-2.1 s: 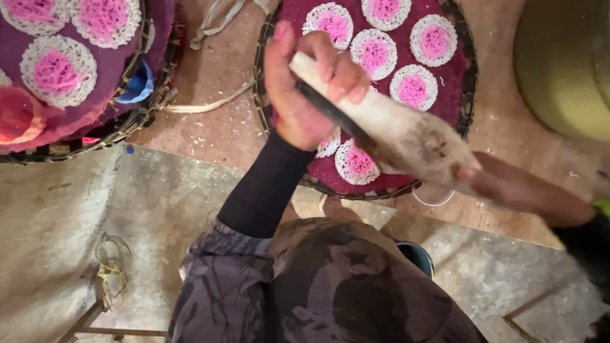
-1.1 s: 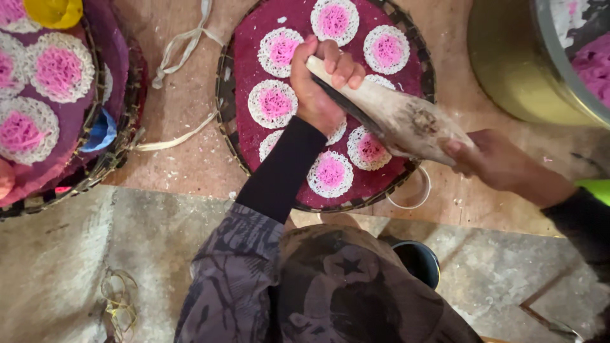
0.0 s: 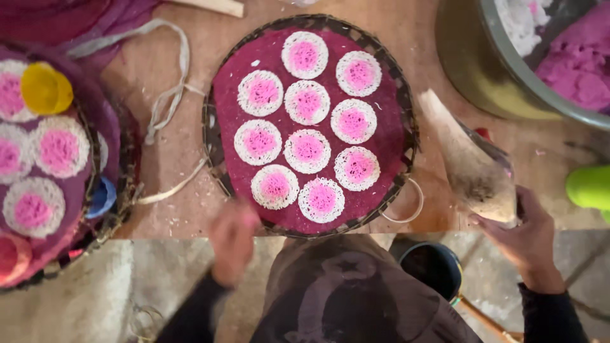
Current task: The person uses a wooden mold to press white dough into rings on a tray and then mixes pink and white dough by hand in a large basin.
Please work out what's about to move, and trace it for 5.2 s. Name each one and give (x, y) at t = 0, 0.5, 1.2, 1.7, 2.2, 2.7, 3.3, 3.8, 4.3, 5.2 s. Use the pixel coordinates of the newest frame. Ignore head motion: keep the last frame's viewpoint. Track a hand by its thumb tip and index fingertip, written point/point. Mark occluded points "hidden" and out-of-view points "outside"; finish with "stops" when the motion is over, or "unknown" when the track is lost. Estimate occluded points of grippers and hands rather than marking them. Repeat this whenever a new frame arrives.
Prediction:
wooden dough press with red nozzle: (474, 164) (478, 168) (459, 177) (459, 177) (459, 177) (459, 177) (459, 177) (456, 182) (421, 157) (391, 98)
woven tray with maroon liner: (311, 126) (311, 126) (297, 125) (296, 129) outside outside outside outside hidden hidden
white plastic ring: (400, 199) (400, 199) (400, 199) (400, 199) (400, 199) (400, 199) (400, 199) (400, 199) (351, 204) (303, 58)
left hand: (251, 212)/(257, 219) (274, 253)/(284, 254) (197, 131)/(181, 124) (163, 139)/(154, 132) outside outside (43, 296)/(41, 286) (331, 252)/(343, 230) (335, 221)/(339, 213) (363, 221)/(355, 214)
right hand: (473, 216)/(501, 192) (475, 213)/(522, 209) (399, 142)/(403, 133) (412, 144)/(414, 131) (171, 81)/(172, 56) (34, 41)/(23, 28) (203, 142)/(203, 120) (462, 237)/(511, 219) (432, 214)/(471, 188) (453, 263)/(479, 254)

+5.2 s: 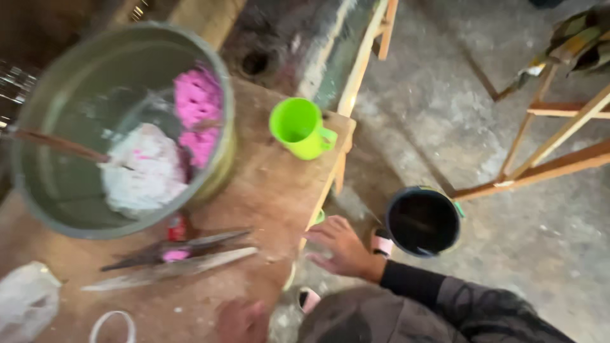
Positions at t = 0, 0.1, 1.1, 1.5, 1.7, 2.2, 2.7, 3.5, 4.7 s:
green plastic mug: (300, 128) (300, 128) (300, 128) (299, 108) (348, 82) (400, 181) (402, 190) (399, 184) (274, 39)
left hand: (265, 308)/(257, 313) (294, 286)/(288, 282) (357, 215)/(356, 200) (352, 257)/(344, 244) (357, 274)/(340, 261) (377, 293)/(362, 283) (378, 281)/(366, 273) (377, 274)/(369, 267) (155, 190)/(124, 181)
right hand: (309, 259)/(304, 237) (333, 254)/(328, 235) (344, 125)/(343, 105) (319, 124)/(322, 132) (374, 105)/(370, 116) (396, 190)/(396, 189) (391, 194)/(396, 197) (399, 178)/(399, 186) (310, 48)/(307, 52)

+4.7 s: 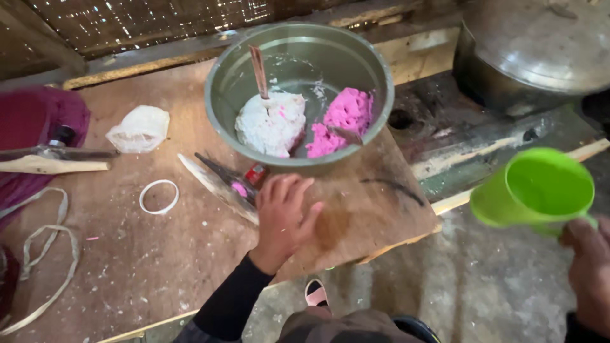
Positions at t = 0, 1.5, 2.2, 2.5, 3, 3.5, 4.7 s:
green plastic mug: (534, 191) (364, 93) (388, 86) (396, 79) (414, 64) (356, 102) (485, 60)
flat wooden spatula: (347, 135) (331, 166) (273, 148) (277, 152) (269, 152) (215, 162) (273, 140)
left hand: (320, 206)/(309, 180) (345, 177)/(326, 150) (263, 142)/(267, 145) (266, 144)/(267, 146) (245, 153)/(249, 148) (188, 191)/(181, 194) (251, 158)/(249, 156)
right hand: (560, 228)/(549, 225) (389, 101)/(392, 94) (416, 93)/(427, 94) (422, 91)/(439, 92) (436, 82)/(445, 91) (391, 100)/(397, 102) (518, 102)/(508, 105)

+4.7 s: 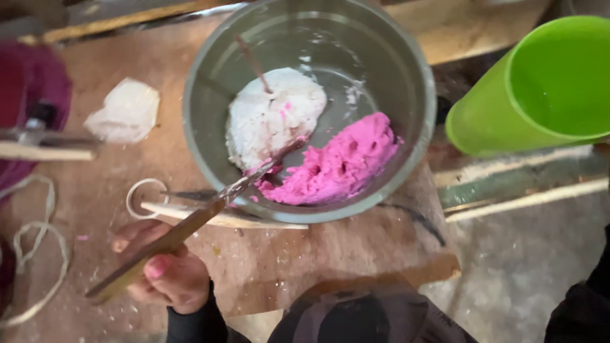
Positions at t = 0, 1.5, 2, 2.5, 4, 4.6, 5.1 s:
green plastic mug: (539, 91) outside outside outside hidden hidden hidden
large olive-green basin: (309, 107) (309, 107) (309, 107) (309, 107) (359, 151) (354, 146) (337, 144)
flat wooden spatula: (205, 214) (294, 55) hidden hidden (349, 95) stops
left hand: (156, 265)/(169, 237) (301, 122)/(300, 110) outside outside (257, 228)/(216, 244) (234, 206)/(195, 192) (232, 192)/(195, 176)
right hand: (570, 159)/(554, 157) outside outside outside (384, 275)/(384, 257) (273, 179)/(264, 174) (269, 177)/(270, 174)

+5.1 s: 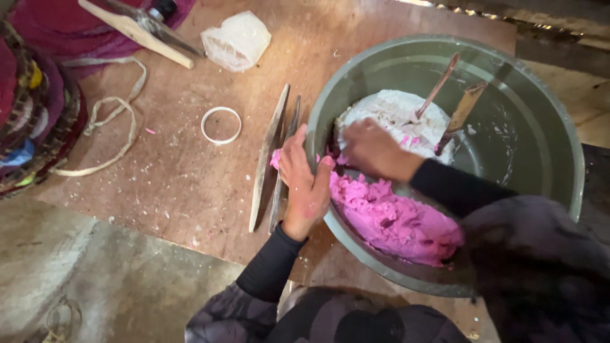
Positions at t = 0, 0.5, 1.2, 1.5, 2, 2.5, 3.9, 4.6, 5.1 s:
large olive-green basin: (443, 164) (446, 164) (447, 168) (443, 166) (448, 169) (456, 166) (442, 169) (448, 171) (444, 166)
lump of pink dough: (393, 219) (393, 219) (393, 219) (393, 219) (386, 219) (395, 224) (397, 225) (399, 232) (400, 224)
left hand: (330, 158)/(303, 124) (329, 159)/(310, 125) (328, 160)/(320, 125) (328, 157)/(323, 122) (329, 159)/(329, 126) (333, 156)/(336, 126) (342, 164)/(334, 131) (339, 158)/(332, 116) (334, 155)/(324, 112)
right hand: (352, 158)/(352, 155) (351, 170)/(347, 165) (338, 159)/(334, 154) (339, 181)/(339, 177) (389, 226)/(374, 215) (337, 169)/(343, 170) (405, 222)/(391, 209) (346, 192)/(344, 195) (412, 251)/(397, 224)

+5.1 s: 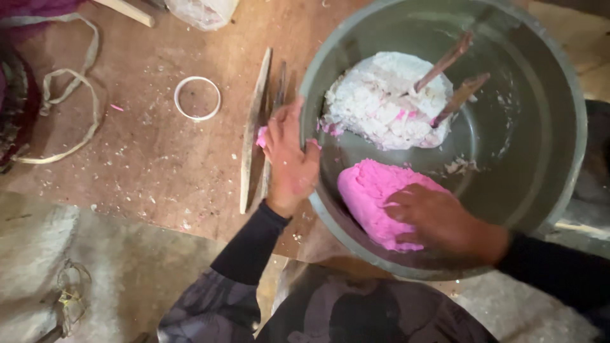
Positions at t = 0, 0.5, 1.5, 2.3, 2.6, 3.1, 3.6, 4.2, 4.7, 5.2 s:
large olive-green basin: (442, 133) (438, 136) (448, 137) (449, 145) (450, 148) (450, 143) (455, 131) (447, 142) (446, 140) (431, 132)
lump of pink dough: (391, 202) (381, 191) (401, 202) (392, 196) (389, 201) (402, 211) (392, 196) (370, 202) (404, 201) (393, 192)
left hand: (313, 145)/(298, 100) (308, 147)/(302, 106) (313, 150)/(305, 103) (344, 147)/(343, 102) (328, 143)/(314, 101) (322, 143)/(319, 101) (325, 142)/(328, 99) (344, 156)/(356, 124) (350, 161)/(366, 136) (365, 156)/(359, 141)
right hand: (397, 239)/(384, 212) (359, 198)/(357, 187) (412, 246)/(395, 220) (408, 176)/(407, 173) (380, 158)/(371, 161) (390, 227)/(377, 203) (361, 197)/(370, 195) (321, 167)/(313, 156) (428, 241)/(407, 213) (424, 188)/(411, 174)

